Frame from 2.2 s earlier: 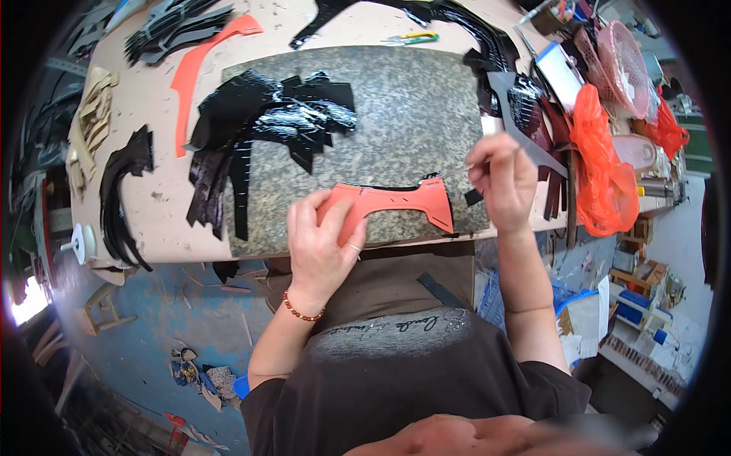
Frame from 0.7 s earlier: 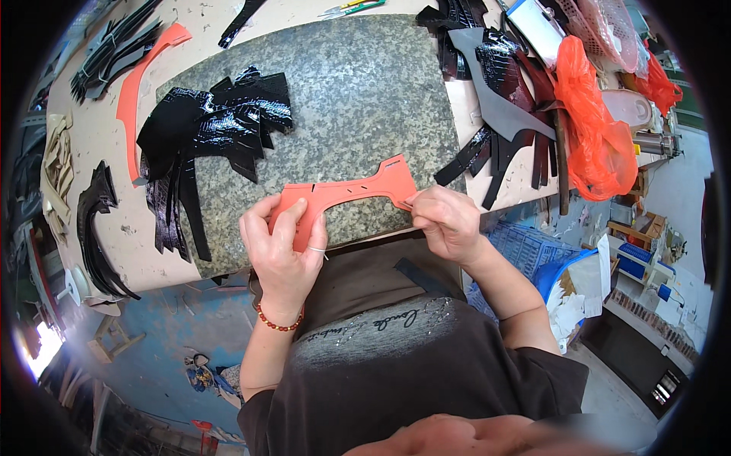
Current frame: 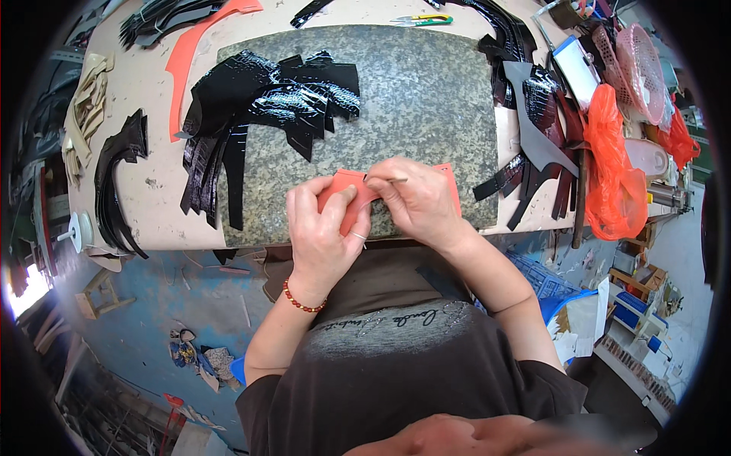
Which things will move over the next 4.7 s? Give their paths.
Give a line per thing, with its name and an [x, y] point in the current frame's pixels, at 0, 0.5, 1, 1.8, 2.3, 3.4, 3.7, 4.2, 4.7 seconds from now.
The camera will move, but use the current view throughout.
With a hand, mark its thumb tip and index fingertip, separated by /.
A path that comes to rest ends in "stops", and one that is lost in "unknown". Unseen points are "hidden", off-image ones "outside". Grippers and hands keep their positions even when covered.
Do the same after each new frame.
red slotted pattern template: [363, 192] [147, 214] [168, 271] [176, 230] [277, 184] [387, 199] stops
thin silver marking pen: [386, 179] hidden hidden hidden hidden [476, 207] [474, 207] [449, 233] [510, 211]
curved black leather piece: hidden [361, 191] [279, 72] hidden hidden hidden hidden hidden hidden
curved black leather piece: outside outside outside outside [356, 187] [420, 213] stops
left hand: [359, 207]/[350, 191] [183, 235]/[174, 213] [174, 273]/[163, 251] [175, 265]/[159, 249] [251, 222]/[219, 199] [355, 218]/[355, 194] [353, 218]/[353, 194] [351, 215]/[351, 192] [358, 218]/[355, 194]
right hand: [370, 181]/[375, 177] [387, 195]/[390, 178] [295, 26]/[308, 12] outside [401, 182]/[407, 173] [462, 197]/[456, 202] [458, 199]/[457, 201] [456, 245]/[458, 243] [508, 201]/[486, 211]

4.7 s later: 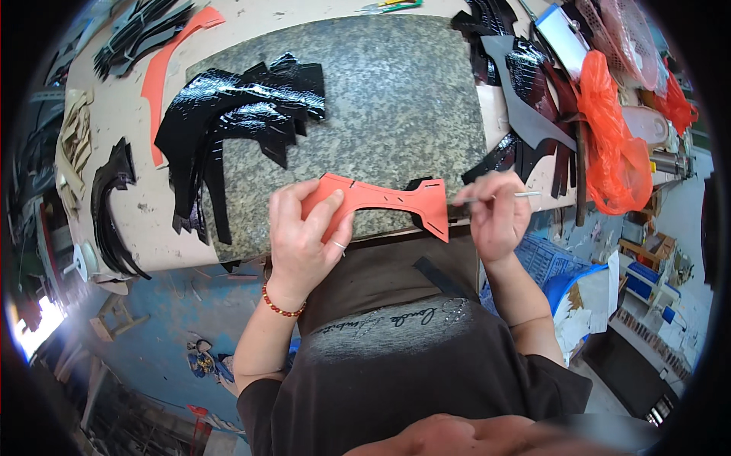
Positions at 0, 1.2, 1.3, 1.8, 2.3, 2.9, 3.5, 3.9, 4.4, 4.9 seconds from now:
red slotted pattern template: [375, 196] [173, 181] [200, 153] [192, 254] [363, 201] [366, 199] [363, 199] [363, 200] [344, 204] [205, 205]
thin silver marking pen: [503, 196] hidden hidden hidden [467, 183] [455, 192] [428, 224] [447, 230] [373, 184] hidden
curved black leather piece: [409, 189] [337, 196] [341, 206] [238, 71] hidden hidden hidden hidden hidden hidden
left hand: [344, 218]/[337, 195] [203, 217]/[225, 171] [221, 205]/[245, 164] [243, 254]/[235, 215] [333, 223]/[325, 199] [333, 221]/[327, 199] [333, 220]/[326, 198] [334, 221]/[326, 199] [338, 220]/[330, 198] [239, 233]/[217, 214]
right hand: [499, 186]/[476, 198] [374, 203]/[371, 196] [381, 204]/[377, 200] [254, 54]/[269, 26] [452, 172]/[443, 189] [433, 185]/[436, 186] [425, 240]/[434, 237] [453, 235]/[455, 237] [356, 184]/[362, 187] [382, 176]/[386, 164]

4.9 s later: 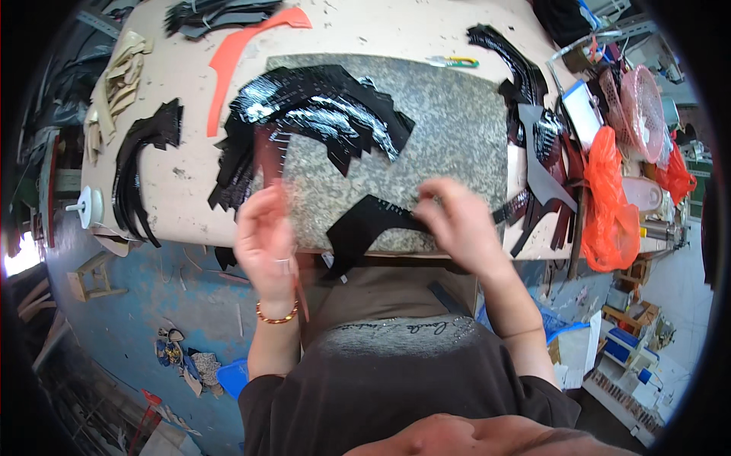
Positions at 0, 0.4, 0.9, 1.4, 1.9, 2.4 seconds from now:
red slotted pattern template: [274, 182] [141, 272] [370, 220] [437, 35] stops
curved black leather piece: [383, 214] [304, 124] hidden hidden hidden hidden
pile of glossy black leather pieces: [306, 112] [306, 112] [306, 112] [327, 107] [318, 120] [311, 121]
left hand: [289, 222]/[271, 198] [178, 273]/[165, 247] [354, 238]/[334, 215] [306, 83]/[269, 56] [288, 145]/[255, 116] [279, 143]/[263, 120]
right hand: [427, 204]/[431, 195] [330, 136]/[343, 130] [387, 233]/[375, 208] [405, 86]/[423, 61] [383, 104]/[391, 90] [390, 101]/[395, 93]

